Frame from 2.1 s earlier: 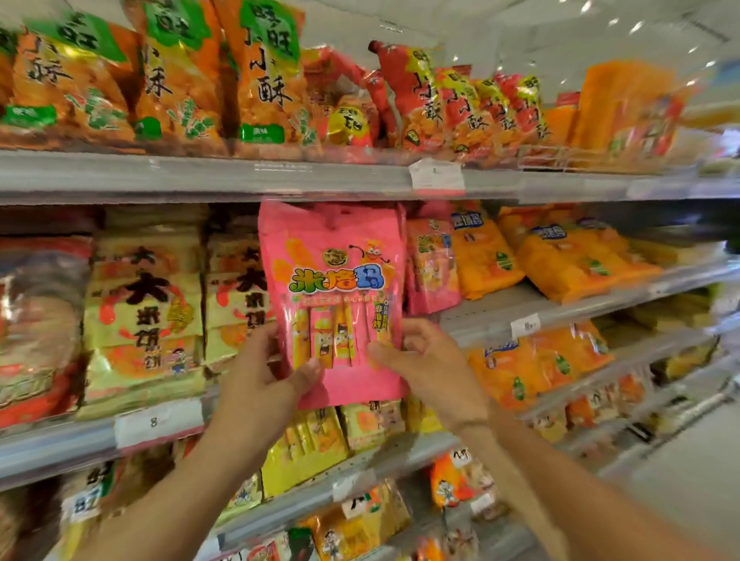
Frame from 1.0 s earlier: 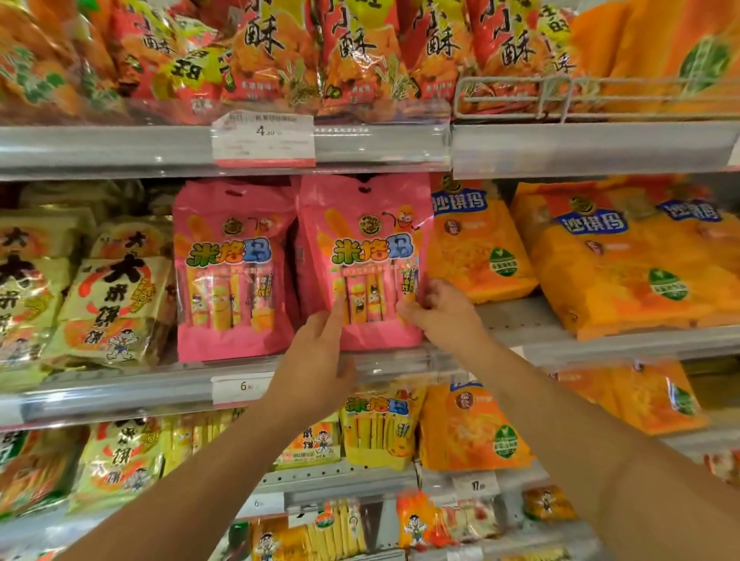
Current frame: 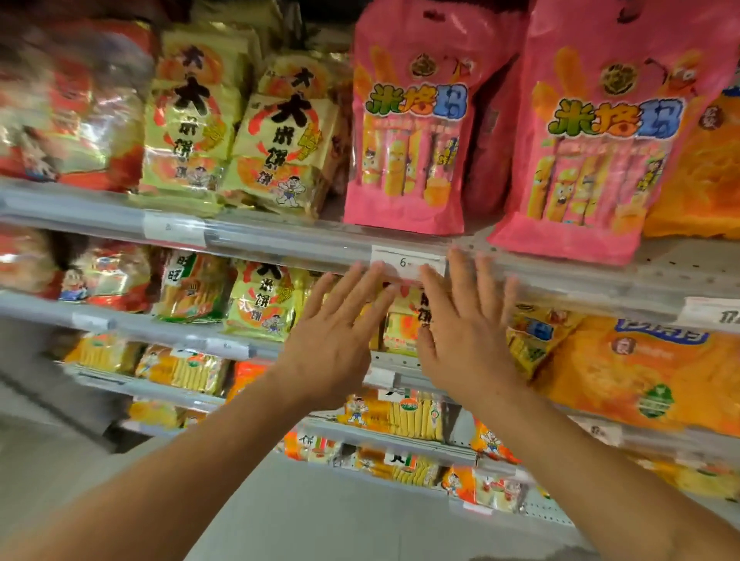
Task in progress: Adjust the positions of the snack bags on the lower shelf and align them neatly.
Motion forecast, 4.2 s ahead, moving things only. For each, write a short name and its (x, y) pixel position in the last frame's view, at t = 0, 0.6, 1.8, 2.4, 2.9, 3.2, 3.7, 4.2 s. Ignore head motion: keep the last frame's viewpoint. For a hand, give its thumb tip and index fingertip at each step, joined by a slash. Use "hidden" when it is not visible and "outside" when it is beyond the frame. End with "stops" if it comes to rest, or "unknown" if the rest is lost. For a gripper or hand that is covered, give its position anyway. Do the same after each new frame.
yellow rice stick snack bag: (337, 312) (337, 312) (333, 309) (325, 308) (189, 309) (168, 324) (163, 332) (271, 335)
pale green rice cracker bag: (407, 318) hidden (422, 321) (426, 328) (353, 312) (339, 307) (332, 308) hidden
left hand: (355, 343)/(386, 283) (181, 299)/(200, 238) (331, 326)/(305, 308) (327, 324)/(299, 315) (191, 358)/(167, 351) (164, 379)/(131, 374) (151, 384)/(133, 377) (249, 386)/(231, 364)
right hand: (426, 328)/(429, 265) (286, 303)/(290, 235) (430, 338)/(446, 337) (421, 328)/(442, 327) (357, 320)/(370, 315) (339, 316)/(371, 308) (340, 316)/(364, 313) (287, 371)/(303, 363)

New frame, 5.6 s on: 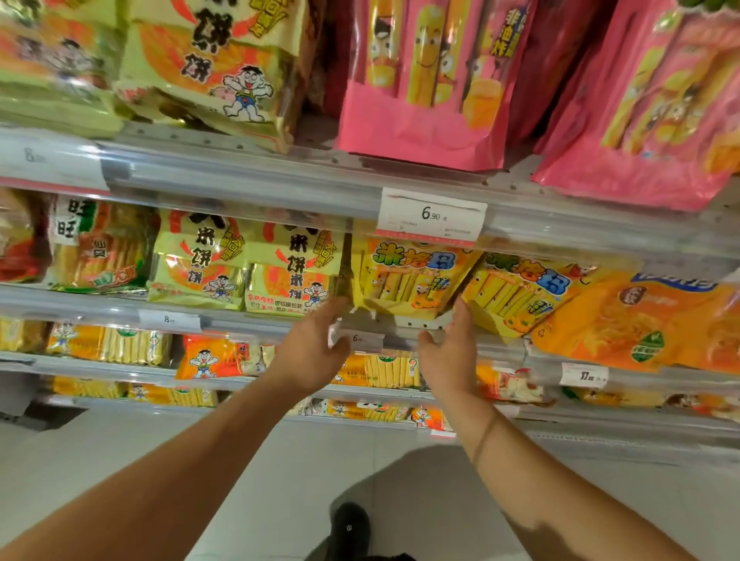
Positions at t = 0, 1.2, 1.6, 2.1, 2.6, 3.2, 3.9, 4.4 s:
small green-trimmed senbei bag: (101, 245) (101, 245) (101, 245) (101, 245) (103, 240) (32, 230) outside outside
left hand: (345, 338)/(350, 301) outside outside outside outside outside outside outside
right hand: (419, 332)/(452, 298) outside (9, 340)/outside outside/(12, 271) (60, 249)/(158, 233) outside/(109, 221) outside outside

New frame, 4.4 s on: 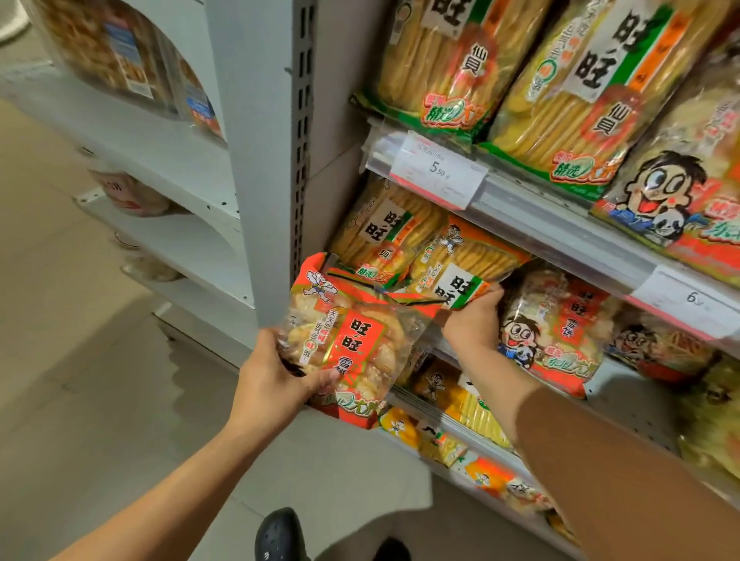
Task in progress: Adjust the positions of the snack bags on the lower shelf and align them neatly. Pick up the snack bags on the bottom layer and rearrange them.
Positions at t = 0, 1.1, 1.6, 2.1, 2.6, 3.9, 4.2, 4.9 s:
small red and clear snow cracker bag: (353, 341) (656, 408) (638, 390) (637, 386) (626, 372) stops
large orange-red snow cracker bag: (657, 498) (657, 498) (657, 498) (657, 498) (657, 498) (610, 475) (592, 454) outside
left hand: (341, 374)/(298, 341) (640, 431)/(619, 359) (641, 400)/(636, 358) (605, 430)/(655, 399) (589, 442)/(627, 407) (573, 483)/(560, 458) (572, 466)/(556, 455) outside
right hand: (445, 310)/(484, 288) (710, 439)/outside (708, 411)/(714, 396) (670, 465)/(676, 420) (663, 504)/(677, 448) (656, 535)/(665, 513) (619, 489)/(624, 483) outside

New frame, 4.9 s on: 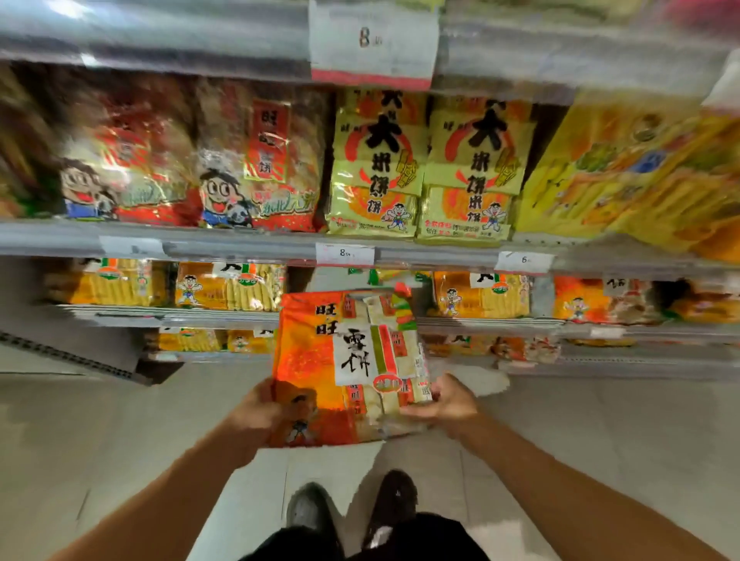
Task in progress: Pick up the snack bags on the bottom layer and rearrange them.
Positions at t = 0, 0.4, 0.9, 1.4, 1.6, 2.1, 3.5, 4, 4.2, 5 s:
large orange-red snow cracker bag: (349, 367) (450, 418) (688, 477) outside outside outside outside (715, 278) (703, 273) (681, 281)
large orange-yellow senbei bag: (708, 303) (708, 303) (708, 303) (708, 303) (708, 303) (708, 303) (723, 391) (719, 423) (735, 420) outside
left hand: (313, 415)/(310, 398) (392, 458)/(390, 405) (700, 509)/(639, 437) outside outside outside (739, 428)/(714, 414) outside/(723, 459) outside/(738, 454) outside
right hand: (395, 418)/(404, 409) (497, 481)/(507, 466) outside outside outside outside outside outside outside outside

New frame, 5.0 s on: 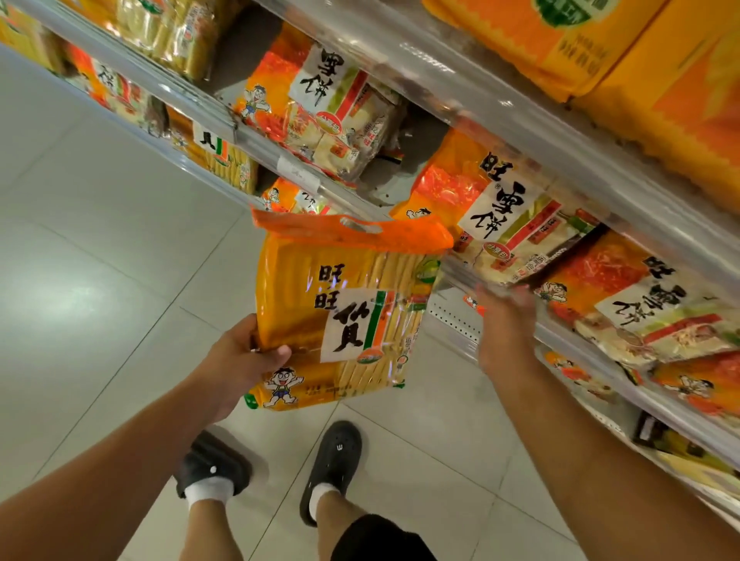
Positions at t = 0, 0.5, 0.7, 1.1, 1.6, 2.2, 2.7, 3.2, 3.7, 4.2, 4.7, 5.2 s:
large orange-yellow senbei bag: (345, 315) (94, 278) outside outside outside outside outside outside stops
large orange-red snow cracker bag: (116, 90) (116, 90) (116, 90) (116, 90) (116, 90) (116, 90) (116, 90) (116, 90) (116, 90) (120, 81) (112, 81) outside
left hand: (291, 352)/(283, 324) outside outside outside outside outside outside outside outside (72, 52)/(67, 33) (64, 47)/(66, 25) outside
right hand: (471, 286)/(502, 285) (167, 312)/(207, 270) outside outside outside outside outside outside (29, 50)/(31, 30) (118, 93)/(164, 101) (118, 75)/(145, 90) outside/(6, 104)

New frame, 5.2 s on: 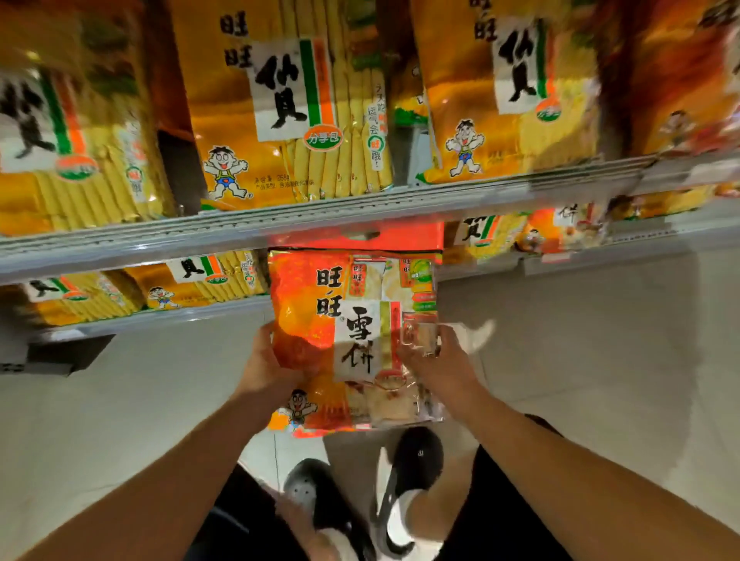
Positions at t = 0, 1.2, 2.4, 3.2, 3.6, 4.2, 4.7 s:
large orange-red snow cracker bag: (356, 335) hidden outside outside outside outside outside

